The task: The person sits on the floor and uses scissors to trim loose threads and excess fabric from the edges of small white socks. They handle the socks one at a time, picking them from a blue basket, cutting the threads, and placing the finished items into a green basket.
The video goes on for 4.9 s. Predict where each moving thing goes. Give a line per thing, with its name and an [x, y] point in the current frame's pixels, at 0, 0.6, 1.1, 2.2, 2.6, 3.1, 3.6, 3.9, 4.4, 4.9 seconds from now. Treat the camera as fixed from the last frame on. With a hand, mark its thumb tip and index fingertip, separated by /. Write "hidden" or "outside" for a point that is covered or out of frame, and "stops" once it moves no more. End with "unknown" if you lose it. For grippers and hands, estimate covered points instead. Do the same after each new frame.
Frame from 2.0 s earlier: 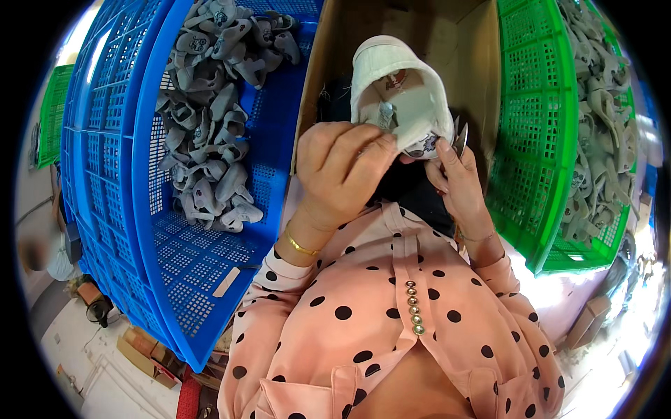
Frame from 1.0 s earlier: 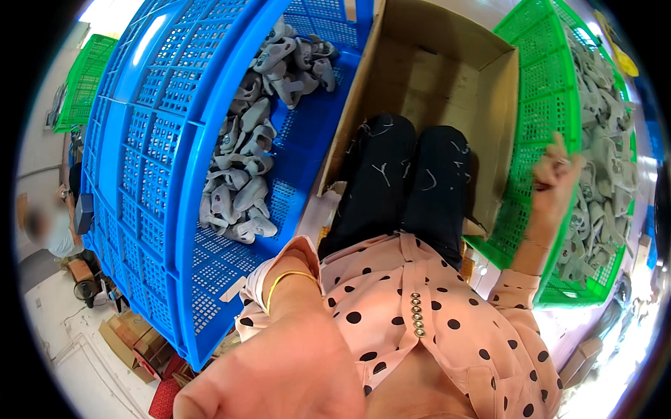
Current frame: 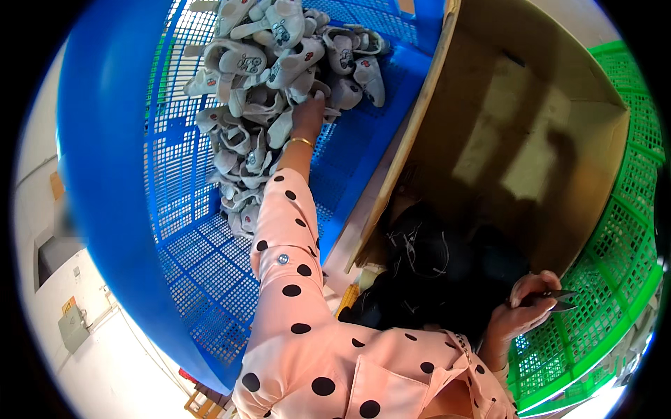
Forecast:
small white baby shoe with strap: hidden [331, 292] [442, 387] [423, 360] [424, 362] [426, 365] [426, 370] [428, 369] [432, 381] [434, 371]
small metal thread scissors: [551, 300] [487, 319] [484, 397] [450, 361] [453, 363] [452, 361] [449, 362] [449, 364] [446, 375] [463, 363]
left hand: [321, 109]/[319, 102] [299, 293]/[320, 282] [398, 401]/[395, 404] [422, 343]/[428, 333] [420, 361]/[432, 348] [419, 358]/[436, 347] [419, 372]/[438, 354] [422, 371]/[437, 350] [439, 370]/[443, 365] [440, 358]/[441, 359]
right hand: [556, 298]/[544, 269] [468, 317]/[452, 302] [462, 395]/[454, 384] [434, 361]/[425, 364] [436, 365]/[426, 362] [437, 367]/[461, 364] [437, 365]/[460, 369] [446, 376]/[444, 367] [434, 386]/[450, 373] [453, 373]/[469, 366]

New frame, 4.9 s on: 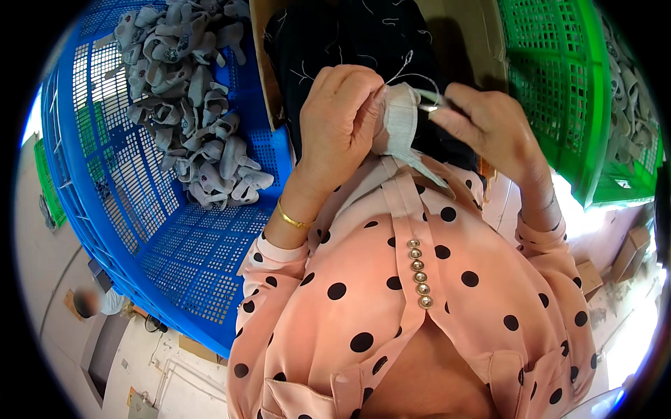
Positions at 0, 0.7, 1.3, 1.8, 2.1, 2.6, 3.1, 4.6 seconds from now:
small white baby shoe with strap: [396, 123] [390, 126] [408, 136] [412, 133] [410, 134] [408, 136] [406, 137] [401, 139]
small metal thread scissors: [435, 101] [409, 92] [433, 93] [443, 89] [440, 92] [437, 90] [435, 92] [429, 97]
left hand: [382, 93]/[380, 88] [362, 84]/[363, 75] [403, 151]/[417, 106] [379, 107]/[386, 108] [365, 105]/[370, 101] [391, 126]/[388, 118] [386, 129]/[385, 118] [353, 130]/[356, 121]
right hand: [430, 115]/[458, 114] [401, 107]/[424, 105] [413, 121]/[413, 81] [415, 109]/[430, 93] [411, 112]/[428, 96] [408, 113]/[427, 95] [406, 114]/[426, 96] [412, 115]/[430, 95]

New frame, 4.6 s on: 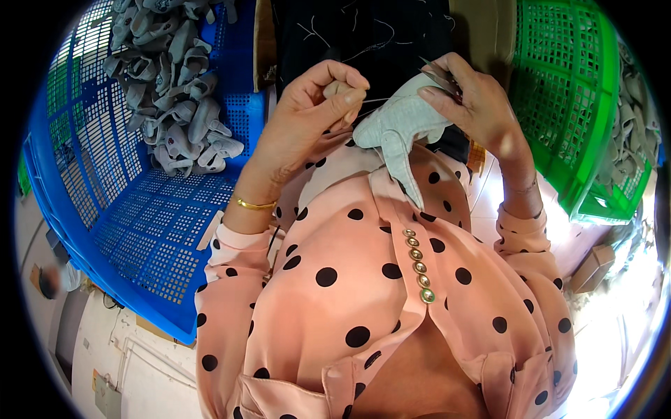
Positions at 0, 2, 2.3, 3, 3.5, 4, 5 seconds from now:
small white baby shoe with strap: [405, 115] [402, 119] [391, 131] [389, 145] [387, 147] [388, 147] [408, 144]
small metal thread scissors: [443, 79] [427, 65] [450, 90] [440, 80] [418, 111] [414, 111] [435, 82]
left hand: [360, 95]/[364, 86] [371, 144]/[391, 106] [383, 106]/[381, 103] [396, 91]/[391, 113] [391, 91]/[397, 103] [395, 91]/[401, 104] [396, 117]/[382, 106]
right hand: [423, 93]/[442, 78] [416, 75]/[446, 77] [413, 105]/[428, 74] [415, 93]/[427, 81] [411, 122]/[450, 113] [409, 123]/[444, 113] [410, 92]/[399, 95]

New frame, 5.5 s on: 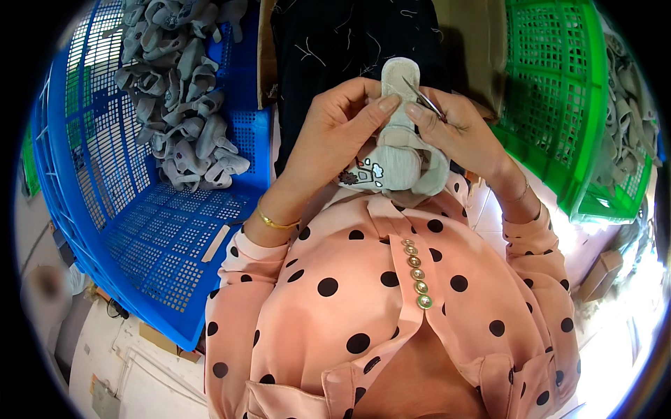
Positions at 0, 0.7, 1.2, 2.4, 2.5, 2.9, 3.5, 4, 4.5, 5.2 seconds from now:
small white baby shoe with strap: [398, 155] [396, 150] [396, 151] [401, 153] [404, 149] [391, 142] [403, 94] [410, 105] [393, 138] [389, 137]
small metal thread scissors: [427, 102] [431, 95] [448, 80] [441, 87] [445, 88] [438, 85] [464, 88] [450, 63] [443, 93] [435, 78]
left hand: [393, 100]/[397, 104] [383, 101]/[394, 106] [386, 103]/[396, 105] [400, 110]/[401, 108] [406, 106]/[400, 98] [329, 62]/[339, 66] [393, 106]/[390, 84] [391, 124]/[393, 115] [386, 94]/[388, 93] [382, 96]/[387, 94]
right hand: [406, 108]/[404, 113] [420, 108]/[462, 101] [423, 98]/[446, 85] [424, 94]/[434, 98] [415, 99]/[424, 102] [407, 93]/[414, 109] [407, 113]/[455, 85] [421, 77]/[417, 97] [425, 109]/[459, 98] [421, 103]/[459, 99]

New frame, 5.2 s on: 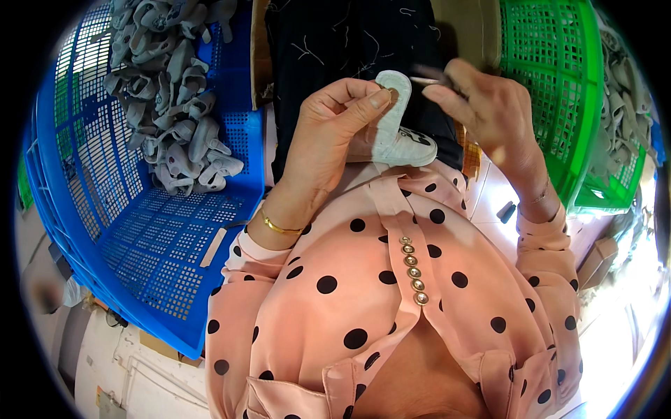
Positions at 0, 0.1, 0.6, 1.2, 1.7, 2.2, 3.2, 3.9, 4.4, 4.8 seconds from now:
small metal thread scissors: [436, 78] [439, 82] [433, 73] [429, 72] [437, 88] [422, 103] [420, 88] [423, 106] [419, 105] [412, 106]
left hand: [385, 96]/[390, 94] [387, 98]/[392, 95] [389, 111]/[398, 94] [379, 85]/[377, 81] [386, 91]/[389, 103] [382, 92]/[386, 106] [373, 100]/[379, 82] [382, 96]/[381, 119] [379, 99]/[383, 120] [371, 93]/[379, 120]
right hand: [423, 103]/[460, 99] [418, 93]/[443, 93] [411, 78]/[418, 102] [405, 82]/[413, 107] [416, 105]/[452, 91] [416, 115]/[455, 110] [399, 97]/[407, 104] [415, 120]/[456, 113] [413, 120]/[453, 113] [400, 122]/[433, 116]

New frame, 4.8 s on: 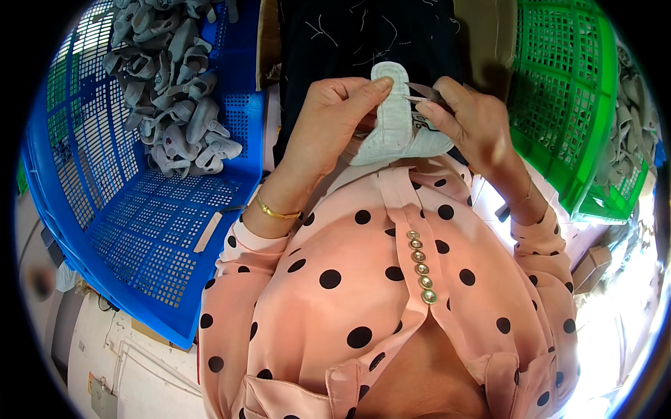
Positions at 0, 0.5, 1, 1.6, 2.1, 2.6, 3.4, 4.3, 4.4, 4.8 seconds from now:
small metal thread scissors: [428, 96] [460, 55] [438, 105] [434, 109] [437, 110] [433, 108] [457, 85] [463, 42] [458, 62] [417, 87]
left hand: [388, 80]/[394, 108] [398, 97]/[397, 122] [392, 89]/[391, 118] [395, 95]/[390, 125] [392, 88]/[393, 115] [393, 90]/[395, 115] [393, 87]/[397, 112] [388, 82]/[385, 111] [386, 80]/[382, 111] [375, 62]/[385, 79]
right hand: [415, 112]/[448, 109] [441, 76]/[461, 84] [433, 119]/[476, 113] [435, 121]/[476, 118] [433, 124]/[476, 118] [431, 124]/[471, 121] [426, 114]/[453, 92] [447, 64]/[462, 61] [430, 74]/[447, 71] [398, 90]/[421, 91]

